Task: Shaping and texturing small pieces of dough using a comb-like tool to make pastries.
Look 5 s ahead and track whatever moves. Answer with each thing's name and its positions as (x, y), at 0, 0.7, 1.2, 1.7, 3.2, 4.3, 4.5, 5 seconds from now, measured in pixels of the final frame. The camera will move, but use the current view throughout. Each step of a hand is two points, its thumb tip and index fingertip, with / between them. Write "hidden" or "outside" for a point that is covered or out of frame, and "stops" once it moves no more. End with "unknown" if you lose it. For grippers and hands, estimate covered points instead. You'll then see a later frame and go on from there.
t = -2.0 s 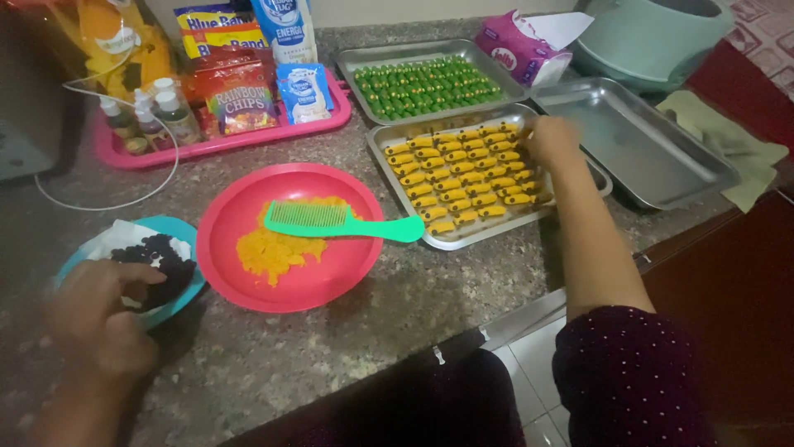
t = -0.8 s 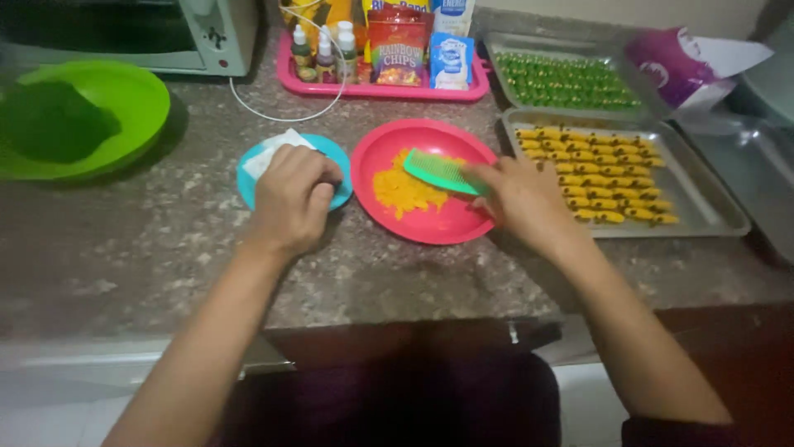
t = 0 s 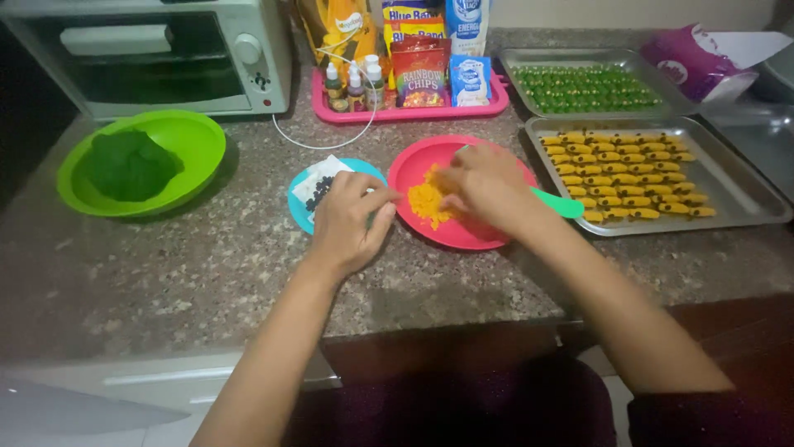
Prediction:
small piece of yellow dough: hidden hidden hidden hidden (435, 146) (415, 163) (414, 176) (412, 171)
left hand: (393, 205)/(395, 204) (399, 216)/(398, 217) (395, 214)/(397, 212) (384, 218)/(400, 214) (391, 210)/(411, 189) (379, 126)/(406, 118) (353, 138)/(406, 125) (372, 136)/(428, 135)
right hand: (445, 204)/(442, 179) (431, 203)/(434, 188) (429, 189)/(431, 185) (429, 192)/(433, 184) (439, 162)/(428, 137) (451, 147)/(444, 121) (420, 186)/(413, 162) (419, 171)/(418, 152)

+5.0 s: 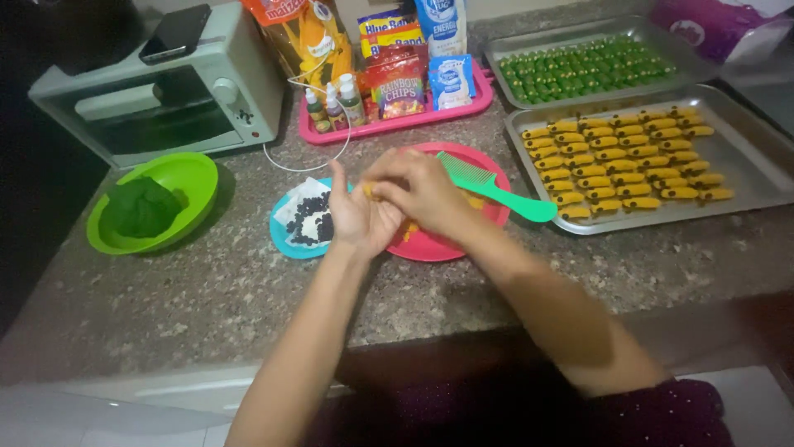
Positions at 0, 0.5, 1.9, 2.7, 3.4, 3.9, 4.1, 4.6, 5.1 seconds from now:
green plastic comb: (493, 190) (493, 190) (493, 190) (493, 190) (493, 190) (493, 190) (493, 190) (493, 190) (476, 191)
small piece of yellow dough: (368, 190) (365, 193) hidden hidden hidden hidden (394, 222) (382, 211) (492, 175)
left hand: (331, 161)/(386, 152) (350, 162)/(382, 147) (367, 226)/(393, 167) (354, 192)/(397, 158) (356, 169)/(409, 154) (348, 163)/(405, 136) (351, 178)/(407, 163) (344, 172)/(392, 153) (353, 170)/(362, 146)
right hand: (369, 191)/(366, 173) (364, 193)/(369, 185) (345, 254)/(299, 160) (356, 252)/(306, 161) (378, 185)/(336, 116) (345, 195)/(320, 129) (363, 143)/(347, 93) (379, 222)/(383, 203) (487, 180)/(504, 172)

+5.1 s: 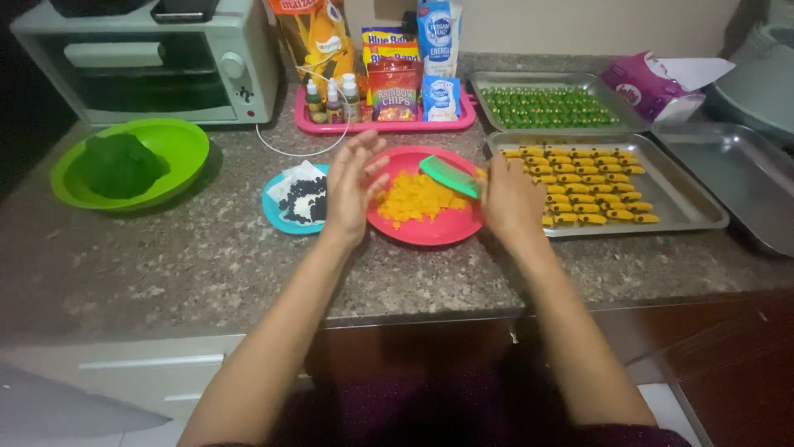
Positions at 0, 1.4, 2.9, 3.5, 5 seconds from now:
green plastic comb: (466, 185) (394, 151) (429, 163) (420, 180) (420, 180)
small piece of yellow dough: (481, 174) (407, 152) (410, 135) (408, 130) (360, 128)
left hand: (366, 148)/(372, 130) (401, 139)/(414, 138) (398, 136)/(406, 142) (385, 123)/(381, 105) (357, 99)/(363, 101)
right hand: (477, 177)/(492, 172) (402, 101)/(393, 89) (412, 146)/(425, 137) (410, 139)/(417, 143) (374, 146)/(370, 109)

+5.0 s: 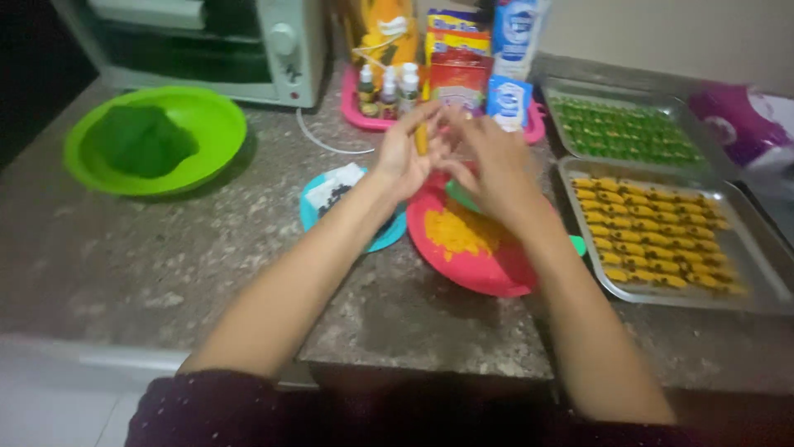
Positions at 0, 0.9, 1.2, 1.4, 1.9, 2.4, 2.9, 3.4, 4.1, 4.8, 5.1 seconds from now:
small piece of yellow dough: (422, 137) (297, 120) (313, 112) (335, 113) (360, 120) (378, 118) (389, 117) (407, 126) (370, 110) (409, 129) (412, 130)
left hand: (426, 103)/(431, 105) (287, 96)/(311, 81) (308, 87)/(334, 72) (331, 84)/(361, 71) (361, 91)/(387, 78) (378, 87)/(410, 75) (387, 89)/(421, 74) (409, 98)/(442, 81) (364, 82)/(394, 65) (409, 98)/(440, 79) (415, 101)/(442, 84)
right hand: (440, 166)/(444, 122) (372, 204)/(372, 211) (368, 199)/(376, 202) (367, 194)/(375, 194) (353, 189)/(353, 188) (377, 162)/(376, 166) (383, 153)/(383, 155) (404, 128)/(399, 123) (366, 160)/(367, 164) (418, 121)/(413, 119) (412, 122)/(410, 121)

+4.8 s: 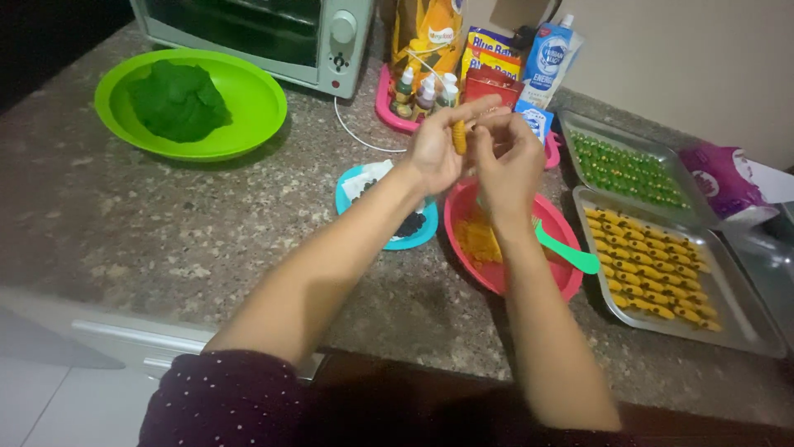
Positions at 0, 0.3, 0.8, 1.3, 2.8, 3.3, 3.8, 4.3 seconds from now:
small piece of yellow dough: (459, 137) (460, 138) (447, 127) (395, 117) (428, 121) (430, 123) (445, 129) (455, 131)
left hand: (468, 106)/(498, 94) (471, 110)/(497, 98) (452, 94)/(480, 88) (398, 88)/(413, 78) (433, 91)/(457, 77) (433, 92)/(460, 79) (450, 99)/(475, 84) (458, 106)/(479, 88)
right hand: (481, 131)/(477, 128) (474, 131)/(474, 129) (465, 138)/(460, 126) (412, 213)/(407, 210) (434, 170)/(428, 161) (432, 170)/(433, 165) (462, 149)/(457, 145) (466, 145)/(467, 144)

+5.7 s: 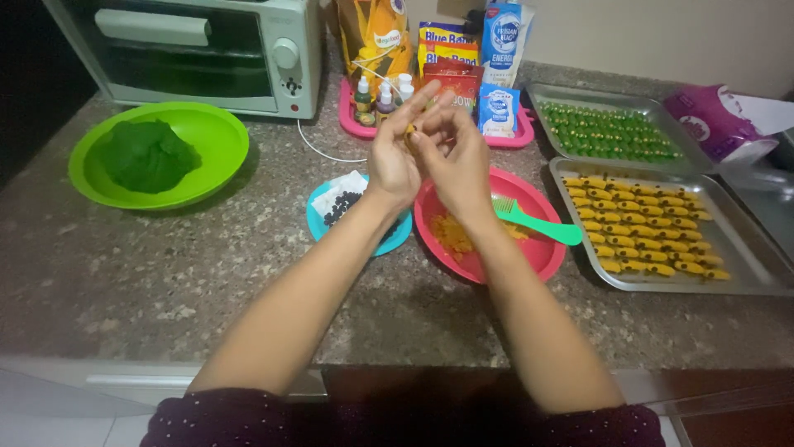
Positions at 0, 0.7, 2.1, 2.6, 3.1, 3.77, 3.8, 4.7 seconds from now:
green plastic comb: (520, 219) (520, 219) (520, 219) (520, 219) (520, 219) (512, 201) (511, 204) (478, 180)
left hand: (404, 113)/(435, 81) (394, 114)/(432, 83) (580, 355)/(563, 340) (590, 393)/(571, 378) (570, 382)/(554, 384) (556, 390)/(553, 384) stops
right hand: (413, 134)/(422, 127) (404, 142)/(414, 127) (732, 235)/(729, 233) (723, 238)/(729, 248) (600, 174)/(606, 173) (521, 223)/(518, 194) (522, 224)/(518, 195) (449, 233)/(438, 221)

